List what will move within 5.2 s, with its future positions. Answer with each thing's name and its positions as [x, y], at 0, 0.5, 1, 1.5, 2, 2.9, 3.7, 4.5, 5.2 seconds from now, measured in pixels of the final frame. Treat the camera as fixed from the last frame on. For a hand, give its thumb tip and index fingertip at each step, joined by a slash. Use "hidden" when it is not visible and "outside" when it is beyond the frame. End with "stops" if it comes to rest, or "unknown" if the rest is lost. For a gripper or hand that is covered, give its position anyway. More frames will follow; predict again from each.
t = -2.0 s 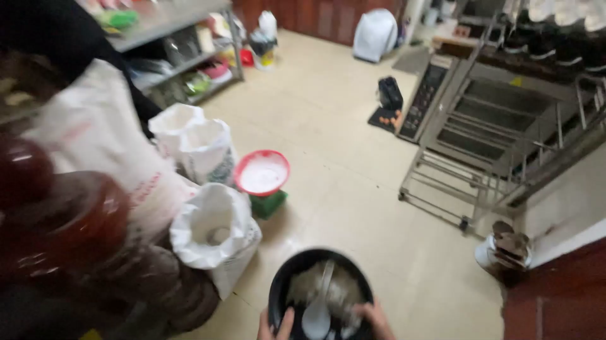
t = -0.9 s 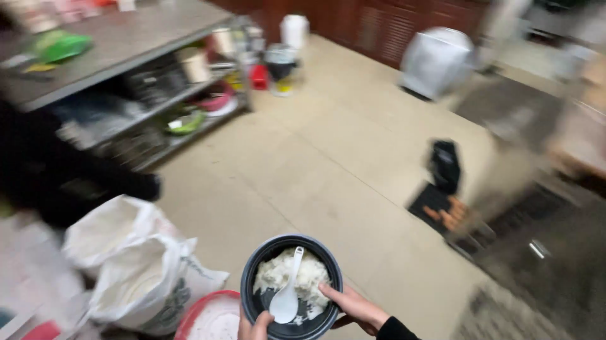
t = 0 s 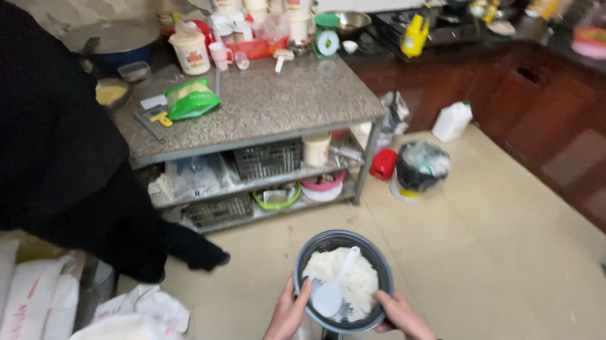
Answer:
black rice cooker pot: [344, 280] [298, 160] [283, 110] [273, 114] hidden hidden hidden hidden hidden
white plastic rice paddle: [333, 287] [295, 165] [282, 113] [275, 116] hidden hidden hidden hidden hidden
left hand: [308, 282]/[308, 274] [278, 162]/[275, 167] [264, 103]/[263, 113] [260, 120]/[254, 124] [406, 77]/[406, 68] outside outside outside outside
right hand: [374, 294]/[371, 307] [323, 160]/[319, 166] [301, 111]/[300, 120] [298, 107]/[300, 112] [418, 77]/[416, 78] outside outside outside outside

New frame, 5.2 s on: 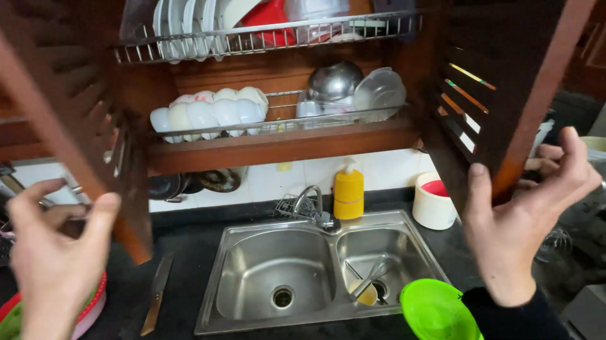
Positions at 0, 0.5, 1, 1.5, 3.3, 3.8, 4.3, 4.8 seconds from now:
stainless steel bowl: [334, 83] [334, 83] [343, 77] [340, 78] outside hidden hidden hidden
louvered wooden cabinet door: [80, 118] [122, 107] hidden hidden hidden hidden hidden hidden
louvered wooden cabinet door: [488, 90] [516, 61] [524, 74] [531, 76] [356, 121] hidden hidden hidden
left hand: [109, 198]/[60, 191] [185, 172]/[162, 105] [345, 101]/[346, 59] [334, 102]/[347, 51] outside outside unknown
right hand: [483, 168]/[569, 132] [474, 156]/[468, 140] [465, 147]/[468, 151] [466, 160]/[475, 157] outside unknown

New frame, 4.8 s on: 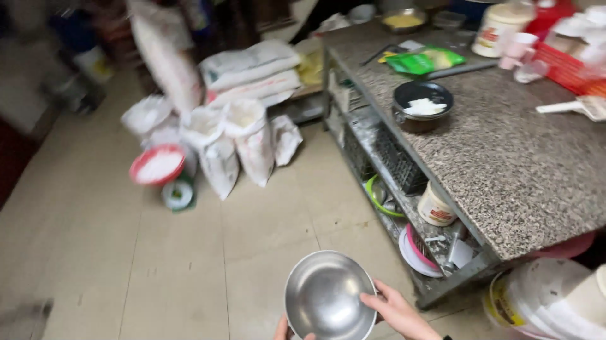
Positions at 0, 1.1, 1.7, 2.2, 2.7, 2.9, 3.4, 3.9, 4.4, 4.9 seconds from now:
black rice cooker pot: [422, 105] [418, 95] [420, 103] [422, 99] [425, 93] [428, 83] [426, 90] [424, 97] [428, 86] [424, 89]
white plastic rice paddle: [422, 108] [422, 108] [414, 111] [418, 108] [418, 92] [408, 112] [419, 103] [420, 103] [421, 103] [412, 98]
stainless steel bowl: [330, 297] [358, 105] [383, 91] [390, 76] stops
left hand: [311, 326]/[291, 296] [344, 104]/[337, 101] [369, 83]/[366, 84] [417, 85]/[418, 85] [417, 89]/[419, 87] [402, 106]/[407, 108] [419, 97]/[421, 96] [416, 119]/[413, 122] [421, 106]/[417, 114] [407, 97]/[408, 104]
right hand: [361, 298]/[355, 285] [429, 121]/[433, 131] [436, 126]/[439, 130] [436, 120]/[433, 130] [438, 109]/[440, 127] [441, 96]/[442, 119] [452, 99]/[450, 118] [455, 108]/[449, 125] [474, 97]/[451, 109] [442, 97]/[441, 117]

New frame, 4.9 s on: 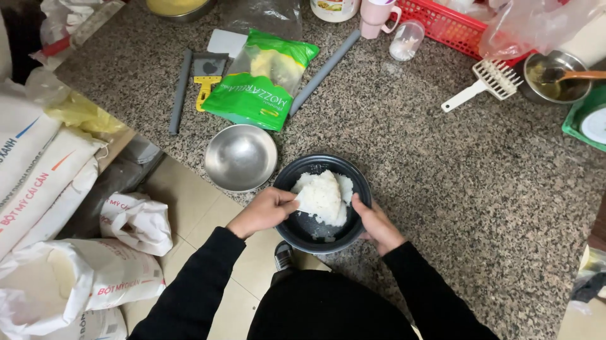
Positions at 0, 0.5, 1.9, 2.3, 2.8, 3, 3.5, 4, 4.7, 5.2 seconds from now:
white plastic rice paddle: [303, 199] [228, 158] [324, 182] hidden hidden hidden [313, 214] [299, 206] [232, 165] [231, 159]
left hand: [295, 203]/[301, 205] [219, 167]/[224, 165] [313, 192]/[315, 191] [306, 218]/[303, 220] [306, 216]/[304, 219] [316, 226]/[312, 234] [302, 214]/[305, 224] [288, 207]/[296, 214] [223, 183]/[223, 186] [227, 192]/[228, 166]
right hand: [350, 189]/[355, 197] [351, 185]/[354, 199] [361, 188]/[362, 195] [363, 188]/[360, 195] [364, 189]/[363, 196] [365, 189]/[361, 196] [373, 180]/[354, 195] [374, 175]/[351, 195] [362, 181]/[362, 192] [363, 183]/[362, 194]

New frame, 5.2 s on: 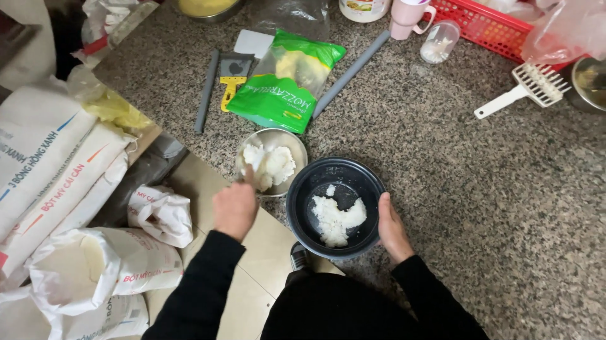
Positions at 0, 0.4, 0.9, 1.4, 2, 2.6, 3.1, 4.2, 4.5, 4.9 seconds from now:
black rice cooker pot: [337, 208] [333, 207] [331, 209] [328, 207] [339, 198] [340, 196] [343, 193] [343, 200] [341, 202] [339, 203]
white plastic rice paddle: [252, 161] [326, 179] [348, 192] [322, 211] [350, 222] [326, 211] [253, 152] [339, 216] [354, 203] [346, 199]
left hand: [247, 194]/[249, 168] [312, 198]/[316, 183] [329, 210]/[335, 205] [307, 226]/[307, 231] [341, 250]/[338, 246] [313, 222]/[323, 211] [239, 178]/[243, 156] [319, 238]/[319, 231] [335, 216]/[342, 212] [325, 212]/[328, 212]
right hand: [385, 190]/[383, 201] [363, 192]/[372, 191] [368, 198]/[370, 171] [363, 198]/[366, 169] [378, 193]/[385, 174] [374, 179]/[378, 176] [380, 183]/[387, 185] [384, 198]/[390, 173] [380, 197]/[382, 171] [376, 196]/[377, 170]

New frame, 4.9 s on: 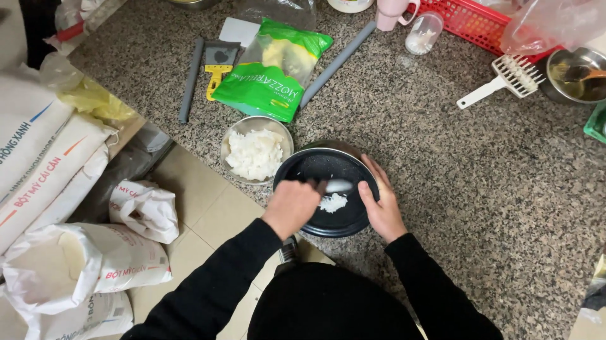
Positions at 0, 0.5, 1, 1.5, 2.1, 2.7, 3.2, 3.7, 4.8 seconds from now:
black rice cooker pot: [326, 190] [324, 190] [321, 191] [321, 191] [321, 190] [324, 190] [339, 186] [333, 186] [329, 190]
white plastic rice paddle: [332, 186] [324, 196] [313, 191] [335, 215] [305, 195] [341, 211] [256, 161] [250, 153] [346, 205]
left hand: [312, 199]/[314, 200] [307, 202]/[305, 210] [293, 208]/[294, 215] [324, 245]/[320, 235] [297, 218]/[296, 222] [324, 230]/[332, 225] [243, 185]/[254, 177] [246, 178]/[248, 159] [327, 214]/[334, 208]
right hand: [362, 182]/[363, 157] [359, 183]/[359, 156] [357, 182]/[356, 155] [357, 180]/[358, 156] [355, 177]/[357, 154] [359, 175]/[361, 156] [376, 176]/[378, 172] [367, 172]/[368, 168] [359, 168]/[356, 151]

